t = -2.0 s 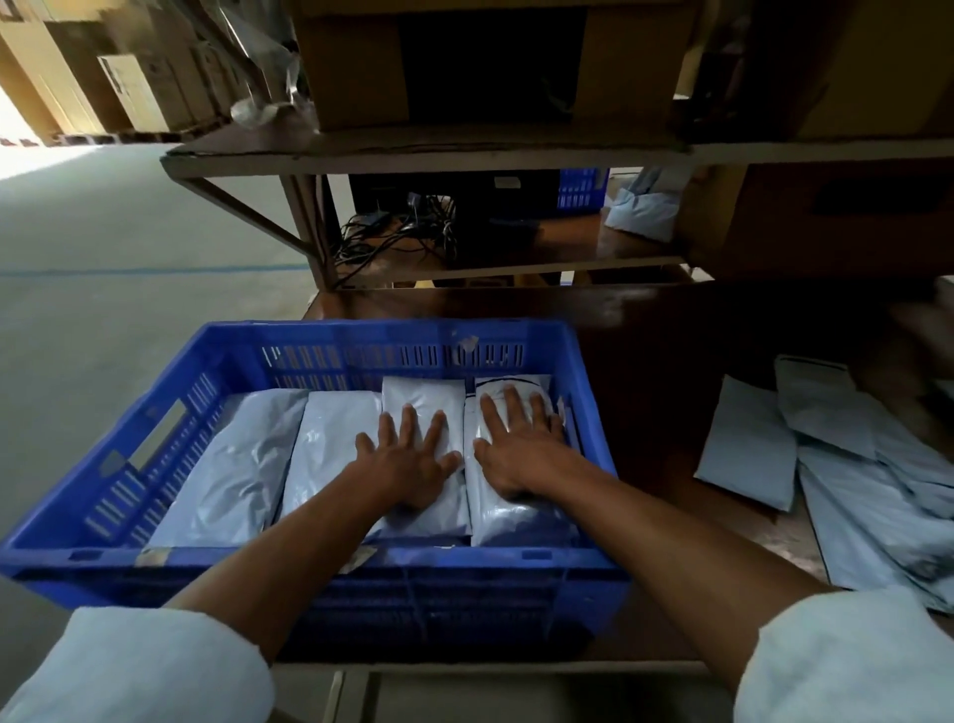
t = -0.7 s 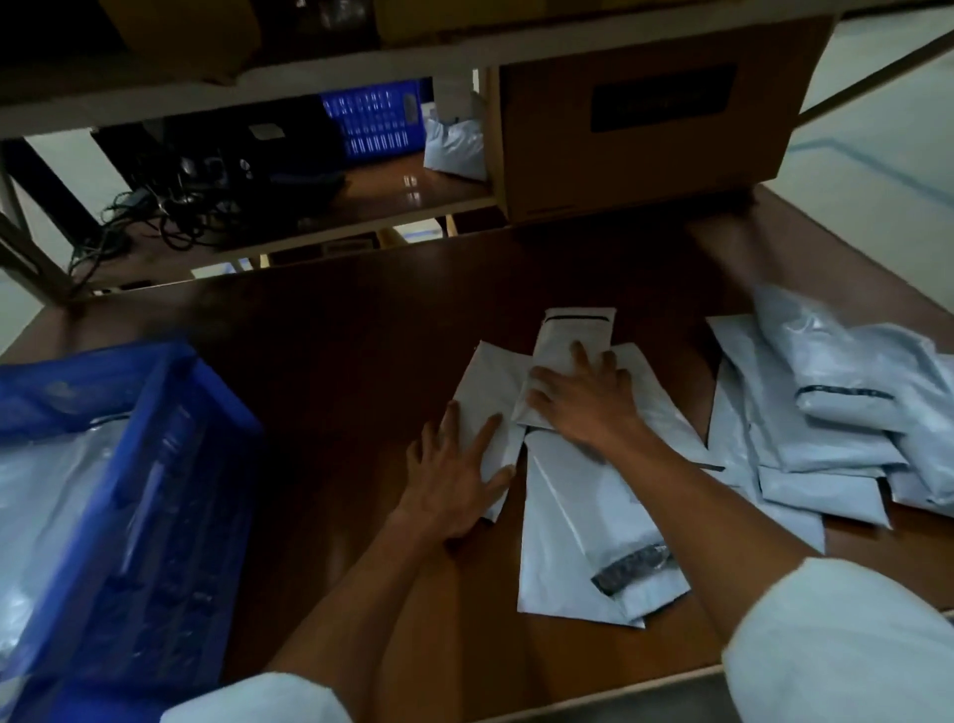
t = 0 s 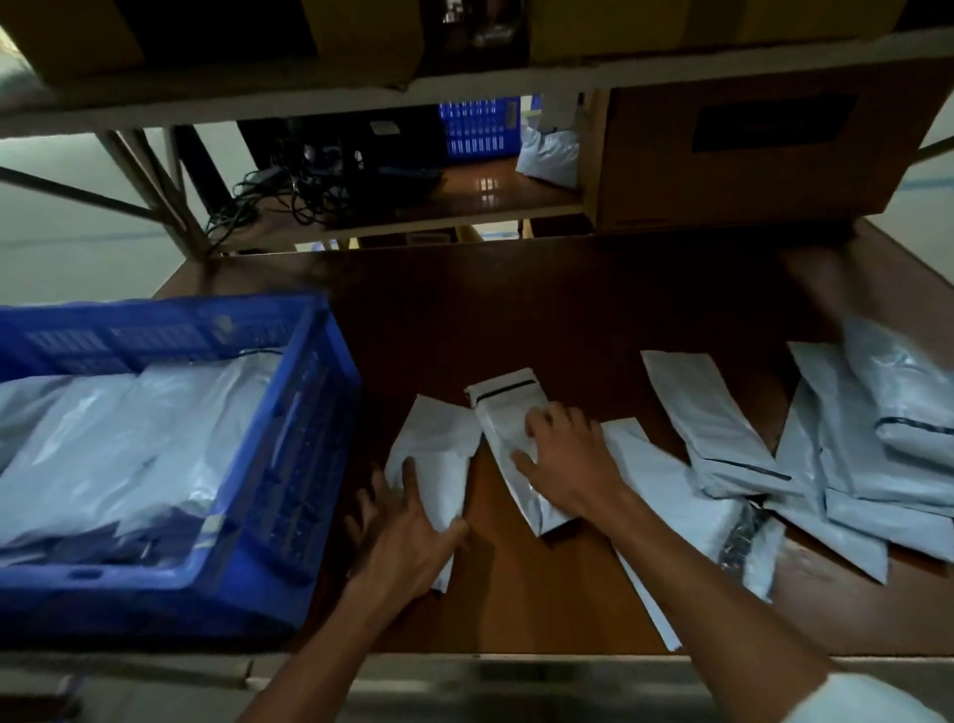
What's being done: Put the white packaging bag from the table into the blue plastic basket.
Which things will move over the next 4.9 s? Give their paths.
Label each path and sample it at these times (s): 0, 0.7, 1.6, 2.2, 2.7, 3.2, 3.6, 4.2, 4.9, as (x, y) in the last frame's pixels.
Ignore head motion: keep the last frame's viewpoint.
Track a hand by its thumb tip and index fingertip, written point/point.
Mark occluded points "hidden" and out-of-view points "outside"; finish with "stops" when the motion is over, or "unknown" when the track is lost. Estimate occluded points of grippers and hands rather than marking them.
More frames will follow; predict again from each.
white packaging bag: (432, 477) (415, 431) outside (40, 438) outside stops
white packaging bag with black stripe: (519, 444) (521, 391) outside (52, 450) (51, 465) stops
white packaging bag: (644, 589) (644, 589) (644, 589) (644, 589) (644, 589) (644, 589) (646, 552) (513, 497) (477, 486)
white packaging bag: (689, 510) (689, 510) (689, 510) (689, 510) (689, 510) (689, 510) (661, 483) (644, 476) (595, 497)
left hand: (466, 511)/(406, 448) (458, 426)/(414, 360) outside (18, 433)/outside (8, 353)/(5, 296) (599, 507)/(592, 439) (665, 532)/(619, 466) (510, 494)/(523, 450) (510, 509)/(498, 445)
right hand: (511, 450)/(526, 422) (491, 376)/(508, 325) outside/(9, 342) (26, 464)/(79, 405) (101, 328)/(107, 286) (688, 481)/(677, 449) (660, 525)/(678, 464) (626, 491)/(641, 478) (555, 493)/(572, 440)

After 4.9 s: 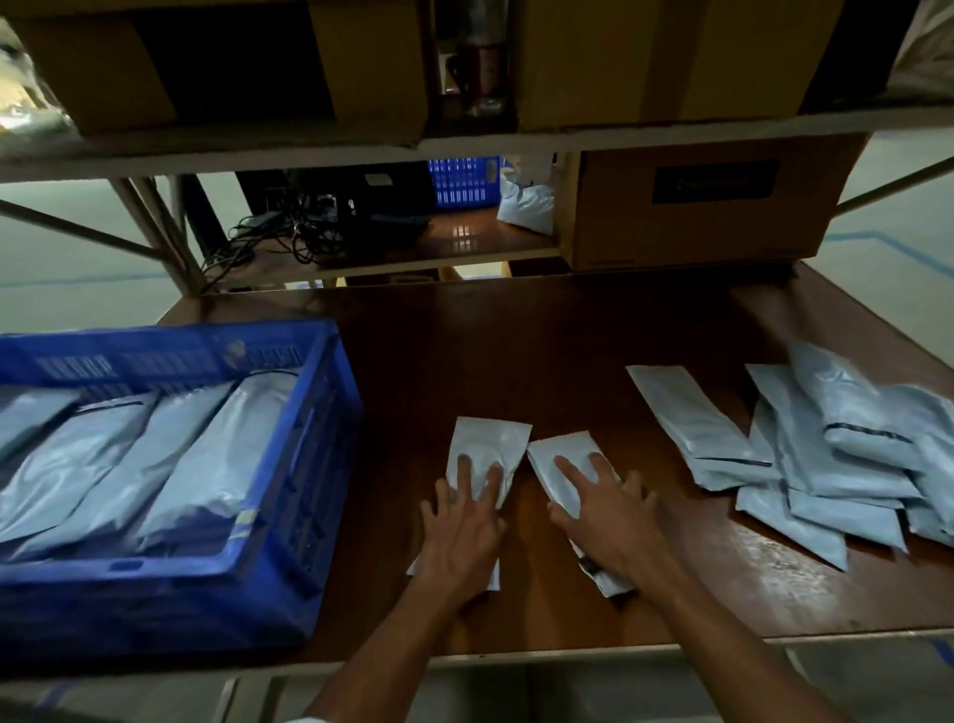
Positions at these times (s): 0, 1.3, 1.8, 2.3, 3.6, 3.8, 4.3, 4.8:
white packaging bag: (474, 499) (77, 459) (51, 453) stops
white packaging bag: (584, 504) (130, 457) stops
white packaging bag: (698, 425) (698, 425) (698, 425) (698, 425) (431, 499) (423, 505) (415, 516) (408, 422)
white packaging bag with black stripe: (850, 405) (850, 405) (850, 405) (850, 405) (540, 437) (530, 439) (501, 488) (497, 389)
white packaging bag: (927, 447) (927, 447) (927, 447) (927, 447) (673, 441) (650, 437) stops
left hand: (507, 517)/(494, 458) (76, 491)/(70, 438) (174, 357)/(168, 318) (689, 442)/(674, 408) (474, 504)/(442, 459) (454, 509)/(440, 460) (447, 521)/(426, 464) (431, 427)/(431, 416)
right hand: (548, 500)/(561, 452) (59, 497)/(145, 437) (221, 333)/(237, 297) (790, 419)/(796, 394) (545, 449)/(561, 398) (504, 470)/(514, 426) (465, 519)/(485, 466) (483, 392)/(483, 353)

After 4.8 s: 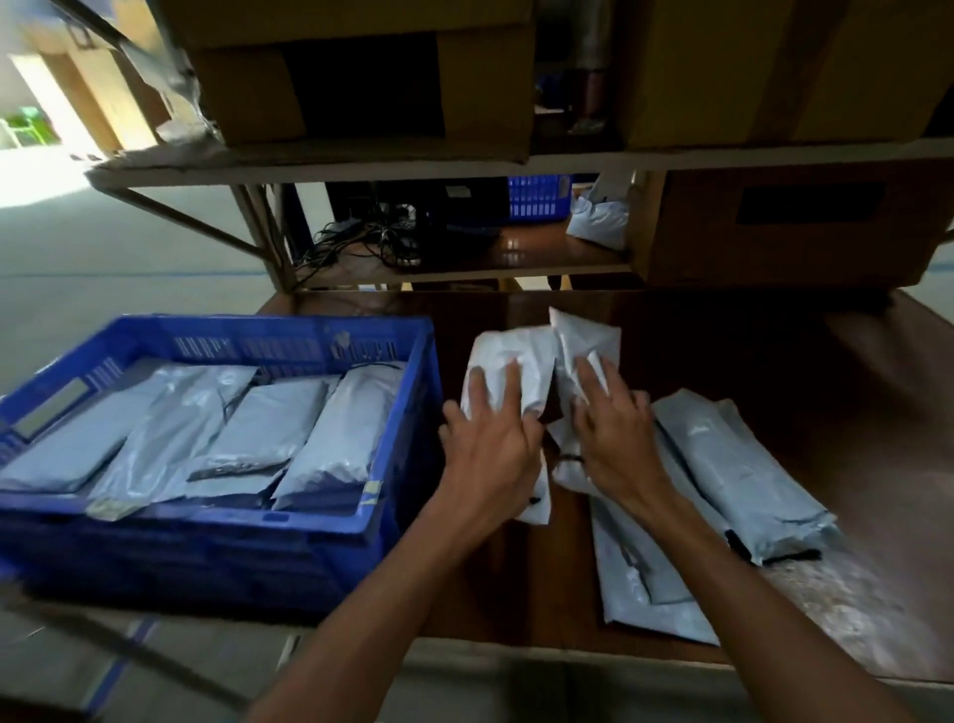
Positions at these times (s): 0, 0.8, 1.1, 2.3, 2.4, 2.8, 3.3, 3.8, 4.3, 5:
white packaging bag: (507, 417) (215, 414) (223, 425) hidden hidden hidden (210, 424) (210, 424) (210, 424) hidden
white packaging bag with black stripe: (584, 395) (272, 421) (283, 431) (293, 422) stops
white packaging bag: (653, 476) (653, 476) (653, 476) (608, 466) (607, 463) (596, 476) (560, 512) (542, 511) (379, 326) (90, 424)
white packaging bag: (738, 470) (738, 470) (738, 470) (708, 462) (702, 461) (697, 464) (701, 463) (718, 460) (504, 329) (192, 399)
left hand: (533, 423)/(528, 414) (206, 382)/(214, 361) (231, 434)/(240, 411) (692, 476)/(612, 435) (693, 484)/(615, 432) (657, 495)/(615, 437) (612, 524)/(580, 458) (594, 501)/(571, 444) (391, 277)/(359, 221) (136, 380)/(119, 344)
right hand: (578, 396)/(577, 358) (239, 396)/(282, 373) (266, 434)/(292, 391) (701, 490)/(716, 443) (703, 490)/(713, 446) (692, 489)/(694, 436) (686, 483)/(688, 440) (729, 481)/(699, 416) (499, 312)/(485, 264) (174, 374)/(186, 341)

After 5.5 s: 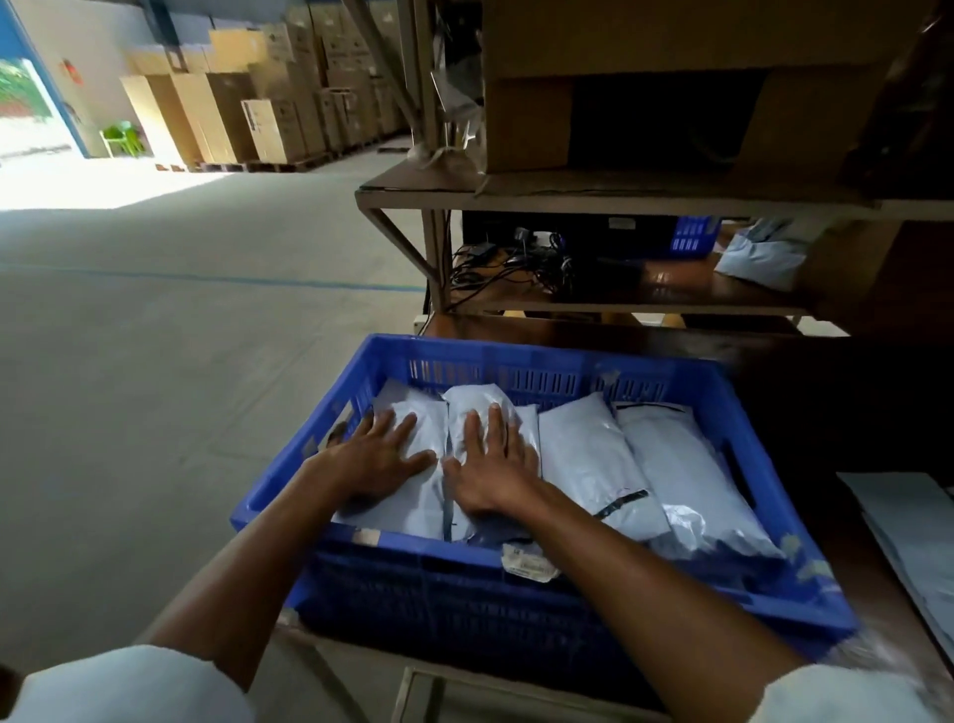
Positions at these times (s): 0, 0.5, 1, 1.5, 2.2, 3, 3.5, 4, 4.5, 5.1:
white packaging bag: (912, 529) (912, 529) (912, 529) (919, 561) (921, 527) (569, 411) (573, 474) (562, 469) stops
white packaging bag: outside outside outside outside outside (686, 354) (661, 457) (686, 471) stops
white packaging bag: outside outside outside outside outside outside outside outside (946, 651) (952, 637)
left hand: (433, 453)/(412, 410) (541, 371)/(522, 336) outside outside/(920, 490) outside (631, 386)/(574, 321) (606, 466)/(565, 429) (755, 394)/(710, 338) outside/(947, 609) outside
right hand: (446, 455)/(472, 410) (606, 367)/(596, 341) outside outside outside (693, 360)/(667, 338) (639, 473)/(647, 424) (769, 401)/(758, 362) (942, 608)/(940, 561) outside

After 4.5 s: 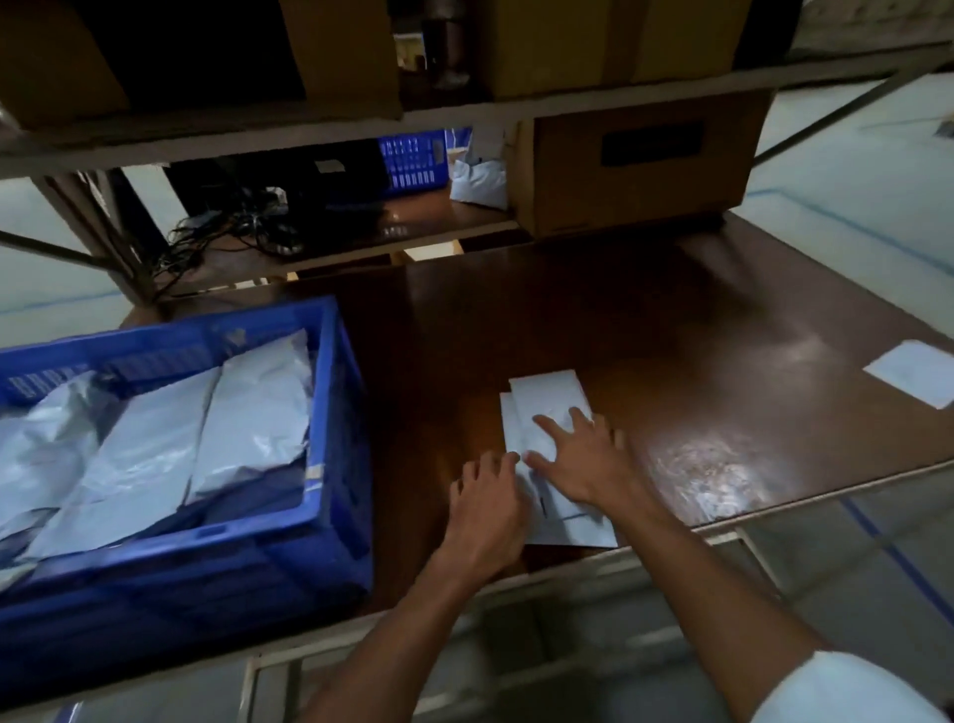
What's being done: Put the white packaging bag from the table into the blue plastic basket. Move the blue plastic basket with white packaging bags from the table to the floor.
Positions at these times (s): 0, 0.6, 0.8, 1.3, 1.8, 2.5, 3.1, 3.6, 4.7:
blue plastic basket: (179, 484) (179, 484) (179, 484) (179, 484) (179, 484) (179, 484) (179, 484) (257, 471) (311, 452)
white packaging bag: (525, 484) (558, 461) (558, 456) (486, 382) outside outside outside outside outside
white packaging bag: (559, 440) (635, 431) (644, 428) (586, 347) outside outside outside outside outside
left hand: (534, 494)/(522, 452) (603, 477)/(570, 426) (592, 469)/(573, 425) (510, 380)/(497, 333) outside outside/(19, 417) outside outside outside
right hand: (527, 452)/(539, 413) (603, 440)/(612, 402) (609, 439)/(610, 404) (569, 359)/(570, 326) (70, 307)/(90, 265) (79, 422)/(110, 381) (91, 408)/(123, 361) (277, 375)/(316, 324) (368, 373)/(371, 306)

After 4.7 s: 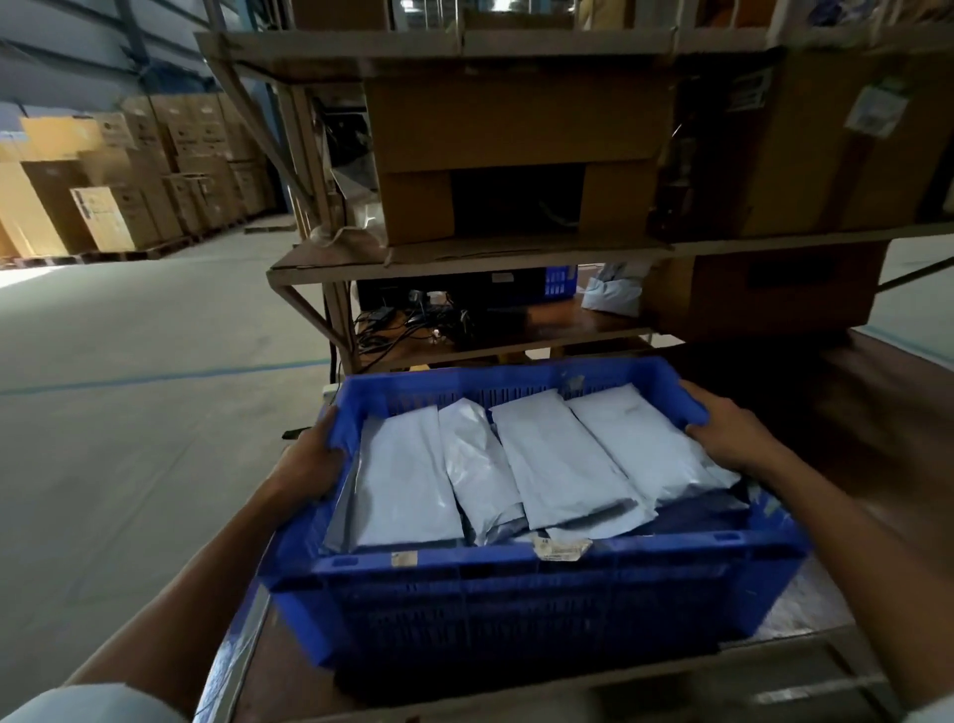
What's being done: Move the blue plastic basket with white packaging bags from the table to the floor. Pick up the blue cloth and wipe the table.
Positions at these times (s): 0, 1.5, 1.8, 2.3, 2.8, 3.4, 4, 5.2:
left hand: (339, 449)/(335, 400) outside unknown

